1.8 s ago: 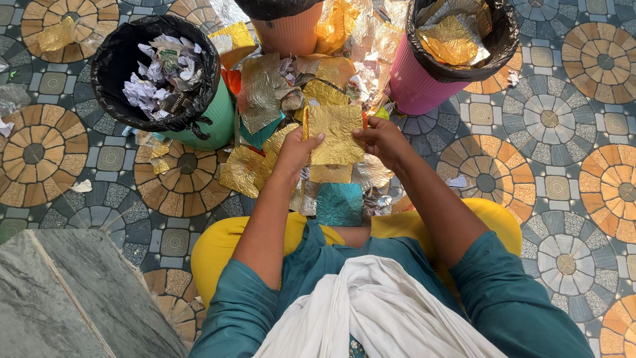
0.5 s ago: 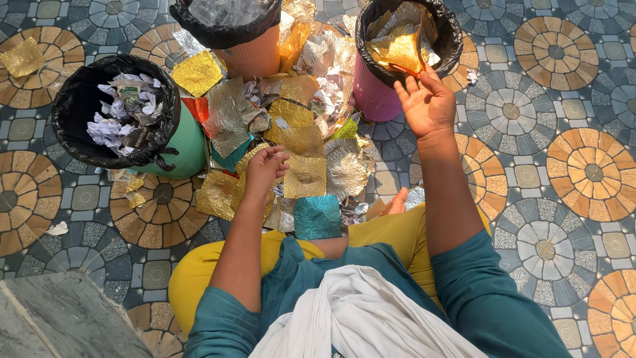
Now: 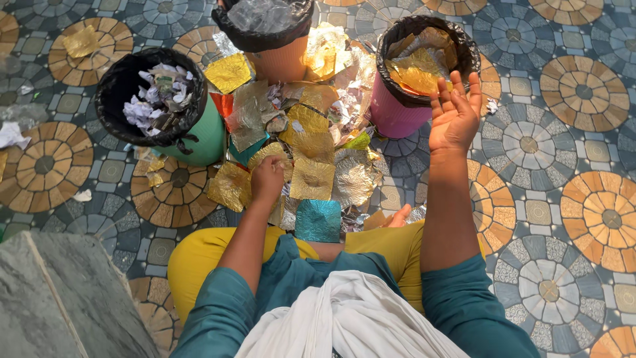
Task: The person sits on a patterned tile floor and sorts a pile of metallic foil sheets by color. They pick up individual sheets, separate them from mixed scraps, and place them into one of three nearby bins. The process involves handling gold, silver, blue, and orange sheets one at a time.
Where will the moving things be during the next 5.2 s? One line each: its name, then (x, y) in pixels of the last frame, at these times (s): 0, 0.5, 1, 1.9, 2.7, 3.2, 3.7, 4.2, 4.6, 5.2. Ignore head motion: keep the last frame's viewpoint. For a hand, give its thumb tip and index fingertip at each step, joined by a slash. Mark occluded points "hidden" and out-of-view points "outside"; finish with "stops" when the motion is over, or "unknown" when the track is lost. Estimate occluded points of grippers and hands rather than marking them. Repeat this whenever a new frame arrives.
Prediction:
teal foil sheet: (318, 220) (318, 220) (310, 214) (248, 173) (248, 173) (248, 173) (248, 173) (248, 173) (248, 173) (275, 172)
lime green foil sheet: (358, 142) (358, 142) (358, 142) hidden (370, 144) (370, 129) (370, 104) hidden hidden hidden
left hand: (280, 167)/(278, 158) (286, 201)/(256, 190) (296, 213)/(283, 179) (269, 154)/(260, 142) (288, 173)/(283, 169) (280, 168)/(276, 161) (274, 164)/(273, 158) (267, 162)/(265, 157) (282, 154)/(274, 148) (303, 193)/(299, 182)
right hand: (454, 95)/(470, 76) (335, 228)/(341, 187) (324, 215)/(323, 197) (344, 147)/(324, 130) (353, 173)/(378, 143) (363, 166)/(374, 144) (381, 114)/(376, 100) (340, 159)/(313, 142) (341, 173)/(332, 161) (339, 185)/(334, 165)

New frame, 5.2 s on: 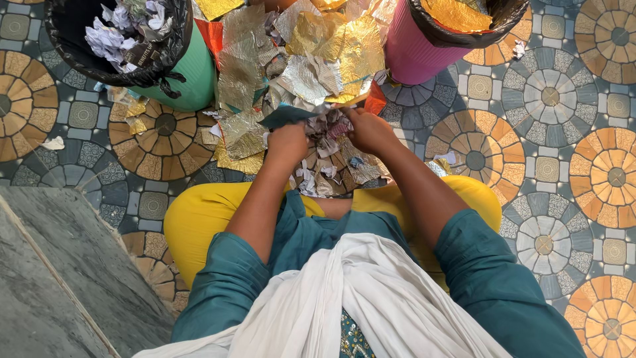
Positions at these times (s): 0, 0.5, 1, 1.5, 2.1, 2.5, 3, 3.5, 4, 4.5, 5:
teal foil sheet: (284, 117) (247, 174) stops
wad of crumpled white paper: hidden (332, 161) (329, 156) (331, 146) (343, 119) (337, 116) (339, 108) (339, 112) (322, 116) (325, 115) (317, 120)
left hand: (305, 143)/(300, 130) (318, 176)/(328, 144) (313, 176)/(315, 143) (324, 148)/(325, 141) (333, 106)/(343, 93) (334, 103)/(340, 100) (325, 98)/(338, 87) (331, 97)/(346, 89) (304, 88)/(317, 95) (320, 98)/(329, 94) (309, 88)/(320, 87)
right hand: (348, 136)/(342, 112) (350, 159)/(341, 147) (343, 181)/(337, 135) (338, 150)/(329, 132) (353, 112)/(349, 101) (348, 128)/(340, 110) (351, 107)/(361, 95) (347, 123)/(345, 105) (338, 122)/(342, 98) (323, 143)/(330, 98) (323, 142)/(317, 122)

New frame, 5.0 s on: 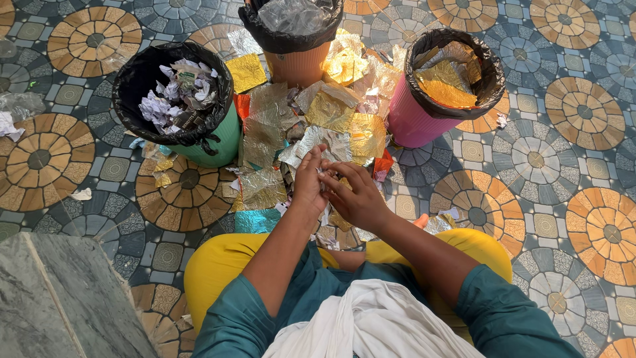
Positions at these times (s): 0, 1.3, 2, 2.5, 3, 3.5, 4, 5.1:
teal foil sheet: (257, 221) (257, 221) (257, 221) (276, 216) (283, 207) stops
left hand: (315, 147)/(324, 147) (252, 208)/(267, 201) (195, 118)/(186, 112) (275, 213)/(263, 209) (296, 186)/(297, 175) (264, 173)/(260, 168) (277, 192)/(260, 160) (284, 188)/(274, 171)
right hand: (327, 193)/(322, 176) (327, 201)/(333, 170) (343, 179)/(342, 148) (365, 240)/(365, 241) (340, 192)/(334, 183) (352, 172)/(347, 161) (352, 184)/(348, 179) (351, 184)/(348, 178)

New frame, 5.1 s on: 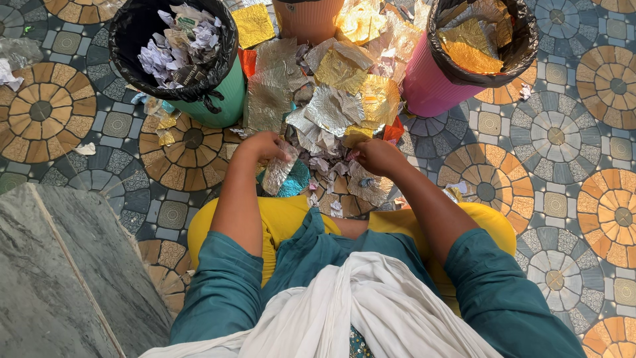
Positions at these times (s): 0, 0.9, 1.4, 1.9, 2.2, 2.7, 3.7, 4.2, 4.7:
teal foil sheet: (292, 179) (301, 165) (347, 120) (384, 115) (379, 132) (342, 161) (348, 138) (322, 134) (327, 138)
orange foil sheet: hidden hidden (327, 141) (336, 138) (327, 150) (340, 122) (347, 100) (316, 97) (325, 104)
shiny gold foil sheet: (380, 99) (380, 99) (380, 99) (380, 99) (380, 99) (380, 99) (380, 99) (380, 99) (405, 95)
left hand: (287, 160)/(278, 141) (291, 158)/(281, 143) (321, 137)/(325, 127) (283, 116)/(335, 110) (281, 117)/(340, 106) (294, 123)/(348, 113) (326, 134)/(329, 128) (303, 130)/(304, 125) (312, 131)/(315, 127)
right hand: (359, 158)/(355, 153) (354, 159)/(354, 156) (355, 145)/(361, 105) (396, 116)/(395, 101) (400, 132)/(391, 115) (345, 156)/(355, 133) (392, 116)/(392, 114) (384, 133)/(384, 118) (414, 104)/(425, 94)

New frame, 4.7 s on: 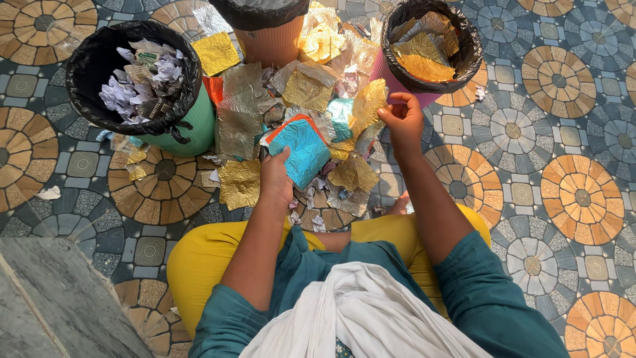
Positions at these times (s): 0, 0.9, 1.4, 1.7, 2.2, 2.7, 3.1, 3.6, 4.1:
teal foil sheet: (300, 152) (304, 151) (303, 150) (303, 151) (302, 152) (298, 142) (297, 134) (301, 132) (306, 134)
shiny gold foil sheet: (368, 105) hidden hidden (334, 51) stops
dull gold foil sheet: hidden (348, 124) (360, 153) (366, 166) (355, 172) (326, 158) (320, 150) (318, 151) (324, 152)
left hand: (286, 146)/(288, 142) (289, 144)/(293, 143) (288, 144)/(291, 143) (288, 144)/(292, 143) (288, 145)/(291, 144) (300, 146)/(309, 143) (282, 136)/(308, 132) (310, 147)/(313, 141) (314, 149)/(318, 145)
right hand: (381, 112)/(389, 102) (352, 139)/(352, 129) (372, 144)/(371, 131) (359, 153)/(364, 148) (362, 152)/(364, 146) (341, 143)/(336, 134) (335, 147)/(331, 131) (329, 152)/(325, 135) (334, 147)/(336, 124)

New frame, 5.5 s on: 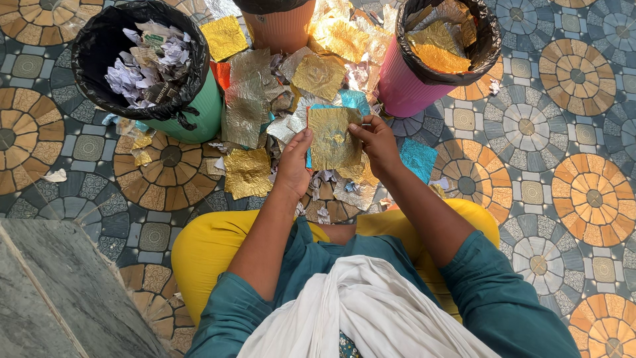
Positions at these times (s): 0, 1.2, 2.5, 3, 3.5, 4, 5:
teal foil sheet: (320, 134) (325, 158) (370, 76) (391, 60) (414, 43) stops
dull gold foil sheet: (334, 138) (333, 127) (390, 87) (439, 48) stops
small white paper scrap: hidden hidden hidden hidden hidden (321, 171) (322, 155)
left hand: (310, 133)/(317, 129) (302, 136)/(304, 127) (298, 139)/(301, 130) (299, 139)/(303, 130) (298, 138)/(300, 130) (297, 138)/(300, 130) (324, 145)/(329, 141)
right hand: (352, 126)/(356, 124) (353, 129)/(346, 128) (417, 98)/(413, 93) (459, 83)/(454, 68) (355, 144)/(354, 146) (334, 187)/(314, 183) (322, 162)/(316, 146)

